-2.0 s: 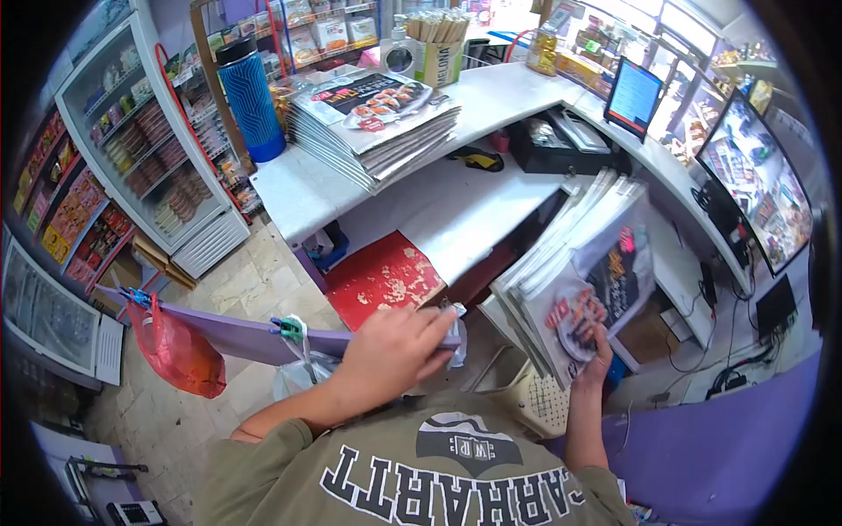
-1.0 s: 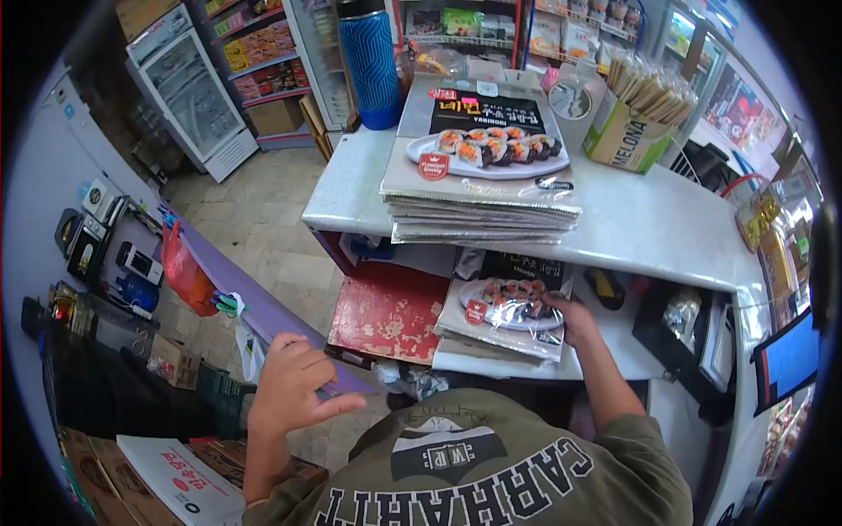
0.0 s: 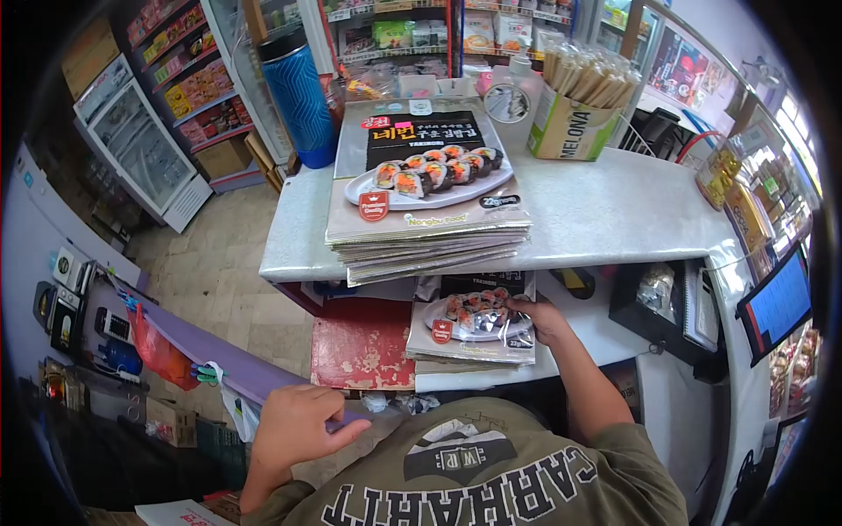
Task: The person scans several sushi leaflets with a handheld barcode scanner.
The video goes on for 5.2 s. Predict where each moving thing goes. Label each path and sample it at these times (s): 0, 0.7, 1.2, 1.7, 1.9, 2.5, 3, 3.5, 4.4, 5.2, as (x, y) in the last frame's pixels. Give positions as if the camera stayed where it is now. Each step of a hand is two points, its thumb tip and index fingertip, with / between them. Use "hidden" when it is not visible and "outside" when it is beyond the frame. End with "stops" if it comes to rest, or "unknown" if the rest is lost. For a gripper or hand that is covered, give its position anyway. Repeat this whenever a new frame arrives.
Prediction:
stack of sushi seaweed packets: (474, 323) (532, 368) (476, 352) (411, 330) stops
sushi seaweed packet: (475, 316) (537, 370) (485, 353) (416, 330) (413, 329) (417, 339) (536, 349) (547, 326) (540, 333) (540, 332)
gray and yellow cloth: (575, 281) (575, 281) (575, 281) (575, 281) (569, 272) (564, 318) (603, 331) (519, 349) (552, 260) (571, 281)
purple swing door: (237, 366) (282, 421) (297, 417) stops
left hand: (366, 428)/(330, 422) (387, 430)/(383, 424) (486, 449)/(504, 413) (419, 404)/(409, 369) (419, 402)/(410, 370) (406, 396)/(419, 369) (530, 390)/(551, 375) (527, 386)/(541, 370) (532, 381)/(552, 369) (524, 381)/(542, 367)
right hand: (506, 303)/(505, 296) (570, 394)/(568, 372) (506, 358)/(501, 344) (471, 330)/(485, 317) (533, 293)/(550, 268) (562, 322)/(574, 306) (614, 323)/(609, 307) (532, 364)/(522, 352) (549, 282)/(542, 272) (568, 314)/(563, 297)

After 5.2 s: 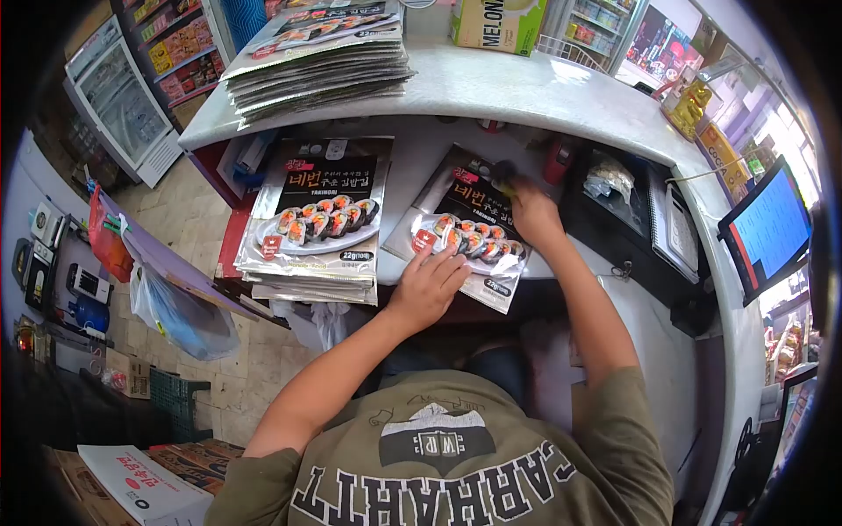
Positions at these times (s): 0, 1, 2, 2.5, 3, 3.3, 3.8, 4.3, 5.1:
sushi seaweed packet: (467, 229) (469, 229) outside (327, 17) (311, 28) stops
sushi seaweed packet: (321, 210) (321, 210) (321, 210) (321, 210) (321, 210) (320, 207) (327, 203) (472, 232) (461, 228)
gray and yellow cloth: (508, 180) (501, 261) (561, 252) (562, 254) (560, 252) (561, 252) (561, 252) (590, 258) (469, 185)
right hand: (505, 216)/(498, 196) (528, 282)/(513, 267) (579, 274)/(571, 258) (577, 275)/(571, 257) (577, 273)/(570, 256) (578, 275)/(570, 254) (576, 275)/(570, 255) (598, 262)/(601, 241) (468, 191)/(462, 178)

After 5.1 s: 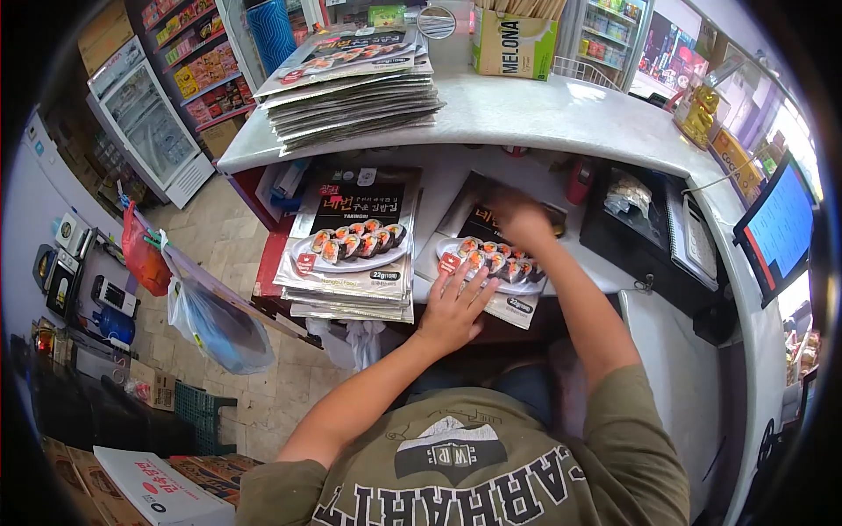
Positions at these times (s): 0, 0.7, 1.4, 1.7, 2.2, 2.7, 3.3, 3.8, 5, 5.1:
gray and yellow cloth: (497, 208) (475, 202) (501, 244) (509, 243) (535, 222) (495, 262) (482, 256) (435, 260) (523, 272) (545, 243)
right hand: (496, 214)/(490, 202) (473, 217)/(473, 208) (517, 263)/(511, 247) (525, 266)/(519, 245) (547, 241)/(539, 229) (520, 270)/(510, 259) (507, 266)/(492, 256) (462, 268)/(445, 257) (547, 279)/(530, 273) (548, 267)/(537, 259)

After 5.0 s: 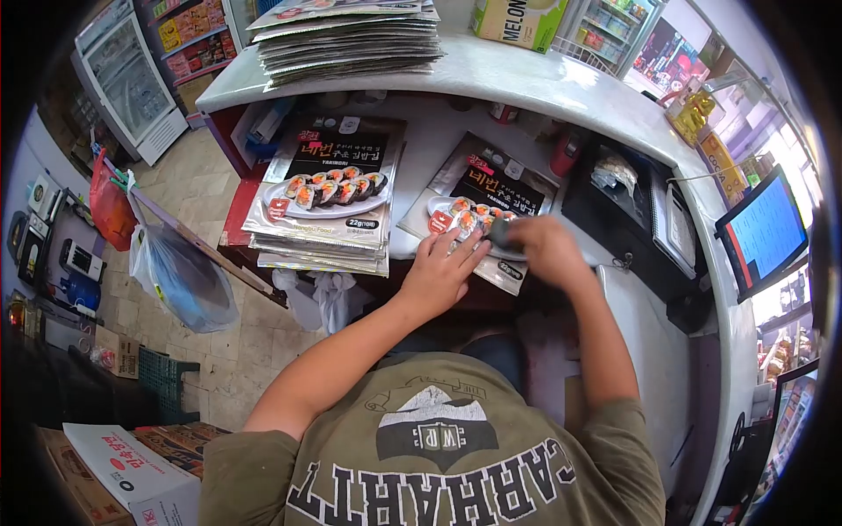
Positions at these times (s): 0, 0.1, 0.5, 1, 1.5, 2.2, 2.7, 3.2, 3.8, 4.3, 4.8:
sushi seaweed packet: (479, 210) (480, 210) (481, 210) (482, 208) (481, 212) (549, 81) outside outside (338, 2) stops
sushi seaweed packet: (329, 183) (329, 183) (329, 183) (329, 183) (329, 183) (329, 183) (329, 183) (329, 183) (330, 177) (330, 180) (454, 214)
gray and yellow cloth: (504, 234) (529, 208) (471, 202) (494, 154) (513, 227) (577, 231) stops
left hand: (461, 285)/(487, 244) (461, 286)/(487, 244) (460, 285)/(485, 243) (460, 285)/(486, 244) (458, 283)/(487, 244) outside outside (331, 10)/(335, 1) (346, 247)/(347, 192) (333, 250)/(350, 208) (464, 269)/(493, 246)
right hand: (529, 243)/(511, 236) (530, 232)/(518, 223) (491, 221)/(481, 208) (492, 171)/(486, 158) (530, 243)/(519, 233) (584, 247)/(576, 234) stops

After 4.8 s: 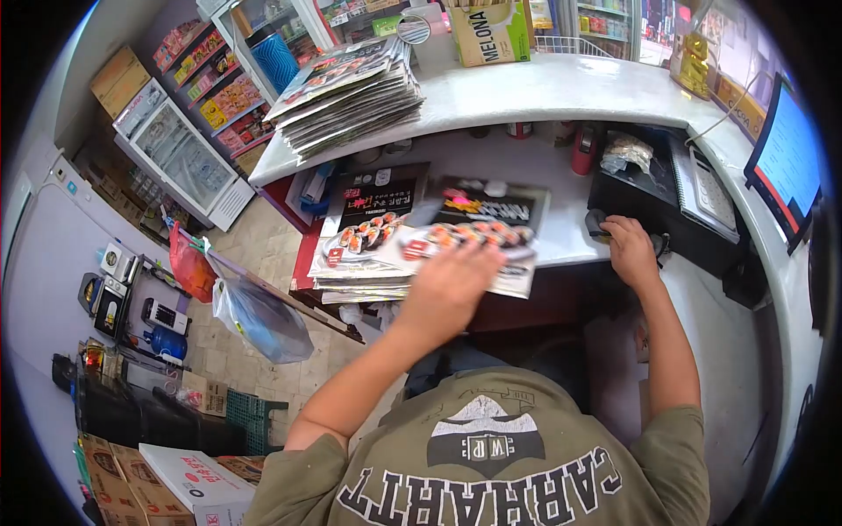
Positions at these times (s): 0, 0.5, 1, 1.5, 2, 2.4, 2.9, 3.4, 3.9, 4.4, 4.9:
sushi seaweed packet: (474, 234) (506, 235) stops
gray and yellow cloth: (601, 225) (603, 217) (494, 211) (475, 189) (505, 186) (463, 225) (546, 212) (508, 242) (503, 249) (485, 207) (470, 213)
left hand: (476, 280)/(498, 255) (504, 299)/(514, 252) (492, 303)/(500, 257) unknown
right hand: (615, 238)/(605, 226) (608, 226)/(601, 211) (512, 215)/(500, 205) (488, 204)/(475, 193) (508, 203)/(492, 197) (485, 236)/(469, 228) (558, 232)/(550, 222) (526, 250)/(514, 245) (516, 258)/(502, 250) (497, 214)/(487, 205) (495, 217)/(481, 211)

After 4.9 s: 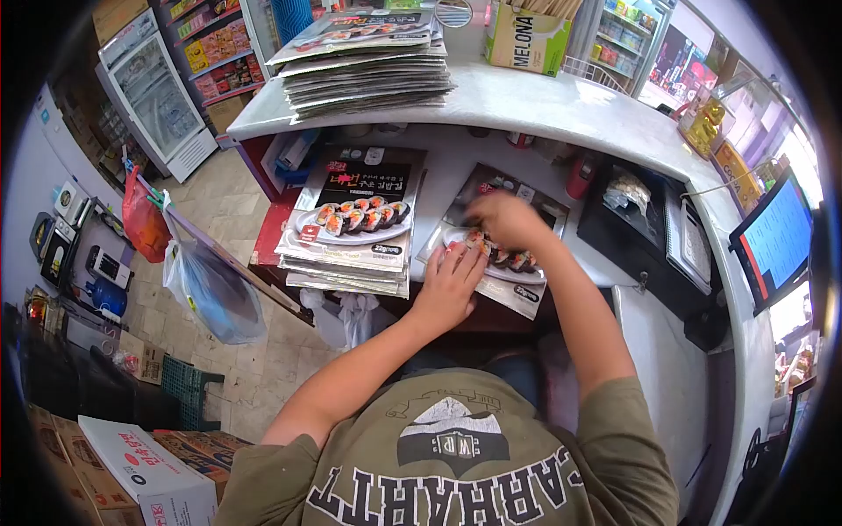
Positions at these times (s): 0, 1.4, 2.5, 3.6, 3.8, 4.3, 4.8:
sushi seaweed packet: (496, 239) (508, 79) (351, 36) stops
sushi seaweed packet: (355, 210) (355, 210) (355, 210) (400, 196) (476, 243) (499, 232) (498, 230)
gray and yellow cloth: (460, 213) (588, 258) (588, 257) (586, 256) (603, 254) (458, 236) (429, 224)
left hand: (469, 301)/(483, 258) (409, 60)/(439, 25) (394, 239)/(385, 173) (387, 240)/(410, 215) (475, 287)/(495, 261) (479, 314)/(486, 287) (478, 308)/(498, 273)
right hand: (486, 222)/(472, 213) (600, 273)/(592, 260) (600, 274)/(592, 261) (600, 273)/(592, 259) (604, 259)/(603, 243) (483, 254)/(469, 236) (461, 229)/(440, 220)

